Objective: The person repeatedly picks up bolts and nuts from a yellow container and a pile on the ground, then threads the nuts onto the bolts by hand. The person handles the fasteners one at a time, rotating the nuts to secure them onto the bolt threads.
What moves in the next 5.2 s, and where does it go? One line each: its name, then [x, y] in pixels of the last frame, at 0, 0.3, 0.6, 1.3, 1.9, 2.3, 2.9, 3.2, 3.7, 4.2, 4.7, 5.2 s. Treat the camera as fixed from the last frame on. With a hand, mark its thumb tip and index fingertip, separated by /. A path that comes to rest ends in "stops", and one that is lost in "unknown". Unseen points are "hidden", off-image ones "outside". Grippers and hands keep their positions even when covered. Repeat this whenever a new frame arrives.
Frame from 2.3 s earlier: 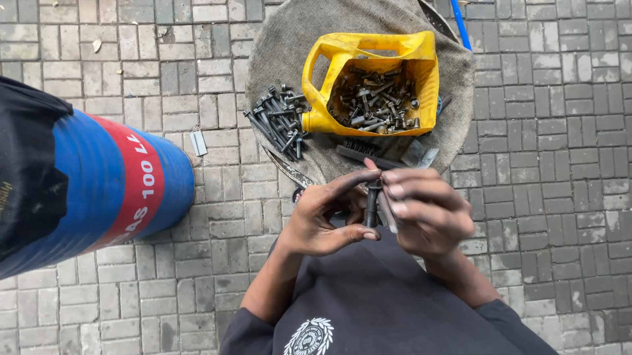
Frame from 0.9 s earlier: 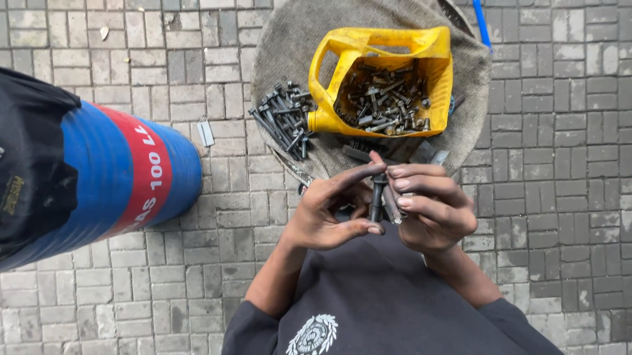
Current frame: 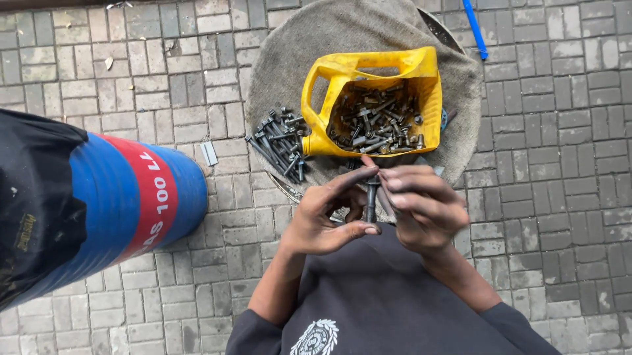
steel flange bolt: [371, 200] [382, 186] [385, 173] [390, 163] [389, 164] [382, 158] [378, 159] [380, 164] [387, 162] [386, 159] stops
folded piece of sandpaper: [382, 189] [395, 178] [393, 162] [398, 153] [402, 163] [395, 149] [389, 142] [392, 147] [397, 154] [397, 157] [397, 149] [389, 142]
left hand: [377, 228]/[374, 170] [390, 214]/[385, 153] [395, 199]/[389, 139] [399, 190]/[394, 129] [395, 191]/[390, 132] [387, 183]/[384, 128] [382, 185]/[381, 129] [386, 190]/[382, 134] [392, 187]/[390, 132] [392, 186]/[390, 130] [394, 186]/[391, 128] [391, 183]/[388, 124]
right hand: [386, 199]/[390, 204] [395, 187]/[400, 194] [394, 162]/[397, 167] [399, 152]/[402, 159] [403, 168]/[410, 176] [395, 154]/[398, 160] [389, 151]/[393, 153] [391, 159]/[395, 164] [396, 165]/[404, 165] [401, 175]/[405, 176] [398, 159]/[401, 165] [395, 150]/[397, 154]

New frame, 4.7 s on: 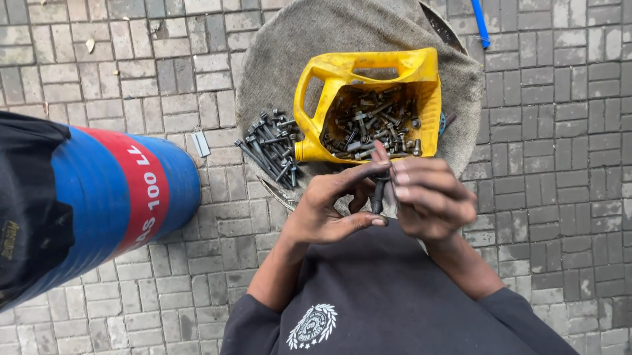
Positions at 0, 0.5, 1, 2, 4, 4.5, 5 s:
steel flange bolt: [379, 192] [375, 192] [378, 192] [337, 185] [394, 186] [373, 190] [393, 174]
folded piece of sandpaper: [390, 177] [383, 170] [389, 183] [384, 182] [441, 208] [422, 195] [433, 182]
left hand: [386, 219]/[385, 161] [383, 219]/[381, 158] [386, 219]/[386, 156] [307, 204]/[359, 154] unknown
right hand: [391, 187]/[394, 195] [389, 178]/[390, 183] [392, 209]/[395, 208] [381, 193]/[384, 173] [418, 189]/[407, 190] [396, 184]/[391, 193] [426, 186]/[430, 171]

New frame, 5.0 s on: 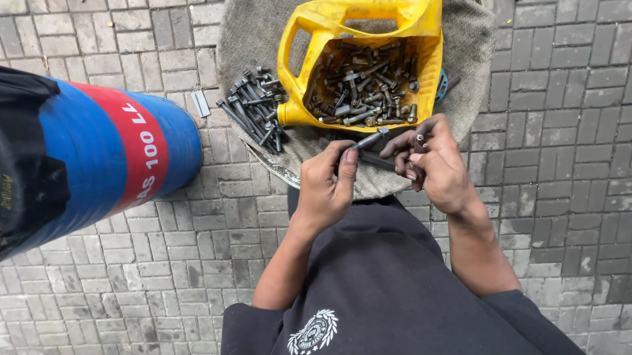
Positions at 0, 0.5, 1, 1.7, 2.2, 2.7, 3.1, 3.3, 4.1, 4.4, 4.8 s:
steel flange bolt: [367, 141] [380, 135] [372, 144] [362, 165] [363, 177] stops
folded piece of sandpaper: [419, 150] [404, 129] [387, 129] [383, 152] [378, 166] [372, 171] [372, 178] [376, 168] [376, 167] [376, 174] [373, 176]
left hand: [349, 150]/[362, 149] [370, 146]/[374, 140] [378, 179]/[373, 103] [373, 206]/[369, 136] [373, 216]/[371, 146] [371, 219]/[369, 150] [374, 215]/[370, 147] [376, 214]/[366, 128] [375, 214]/[357, 111] stops
right hand: [410, 154]/[416, 137] [395, 136]/[392, 118] [379, 139]/[377, 122] [376, 157]/[376, 148] [375, 166]/[369, 169] [375, 171]/[370, 173] [376, 178]/[371, 179] [379, 166]/[373, 169] [377, 174]/[373, 175] [377, 177]/[373, 179] [376, 181]/[371, 183]

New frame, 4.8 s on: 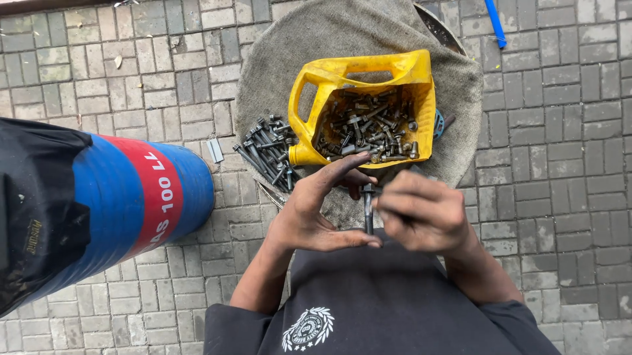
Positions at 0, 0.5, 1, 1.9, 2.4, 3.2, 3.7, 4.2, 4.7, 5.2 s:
steel flange bolt: [368, 209] [369, 212] [370, 212] [370, 214] [374, 211] [372, 201] [368, 198] [368, 196] [371, 198] [374, 201]
folded piece of sandpaper: [378, 205] [379, 205] [380, 204] [380, 216] [384, 209] [393, 197] [390, 205] [390, 198] [390, 194] [396, 199]
right hand: [381, 210]/[377, 212] [381, 211]/[376, 212] [382, 213]/[377, 214] [382, 217]/[378, 220] [387, 214]/[384, 216] [382, 195]/[382, 197] [381, 209]/[378, 208] [379, 198]/[378, 200] [382, 194]/[379, 198] [384, 195]/[383, 198]

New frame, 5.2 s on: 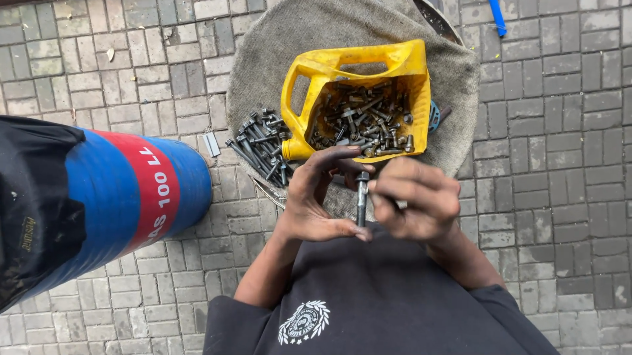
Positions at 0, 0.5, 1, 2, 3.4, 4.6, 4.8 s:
folded piece of sandpaper: [385, 196] [382, 200] [385, 205] [374, 204] [377, 193] [381, 192] [383, 195]
left hand: [369, 243]/[356, 150] [369, 245]/[347, 152] [371, 246]/[347, 149] [373, 233]/[353, 144] [374, 242]/[366, 147] [376, 238]/[374, 159] [380, 236]/[377, 157]
right hand: [373, 193]/[372, 195] [371, 196]/[372, 197] [376, 195]/[372, 198] [374, 198]/[373, 199] [377, 203]/[373, 199] [381, 199]/[382, 202] [385, 197]/[385, 201]

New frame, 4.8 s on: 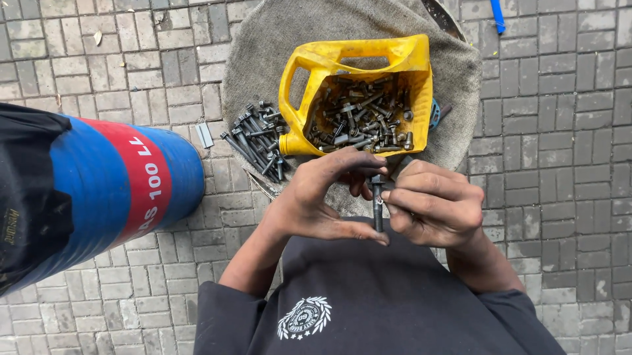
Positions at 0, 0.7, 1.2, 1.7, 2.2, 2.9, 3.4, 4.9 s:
steel flange bolt: [378, 203] [382, 209] [381, 211] [371, 207] [369, 206] [357, 197] [361, 198] [370, 204]
folded piece of sandpaper: [387, 198] [412, 199] [403, 202] [390, 204] [384, 186] [394, 187] [374, 186] [381, 192]
left hand: [385, 241]/[384, 160] [383, 256]/[386, 160] [382, 255]/[380, 168] [375, 250]/[364, 173] [372, 248]/[358, 170] [359, 246]/[350, 156] [372, 240]/[352, 164] [377, 238]/[367, 165]
right hand: [389, 200]/[389, 204] [415, 201]/[419, 187] [395, 204]/[402, 202] [393, 214]/[391, 207] [392, 185]/[390, 185] [396, 185]/[403, 177] [373, 190]/[370, 185] [385, 199]/[378, 198]

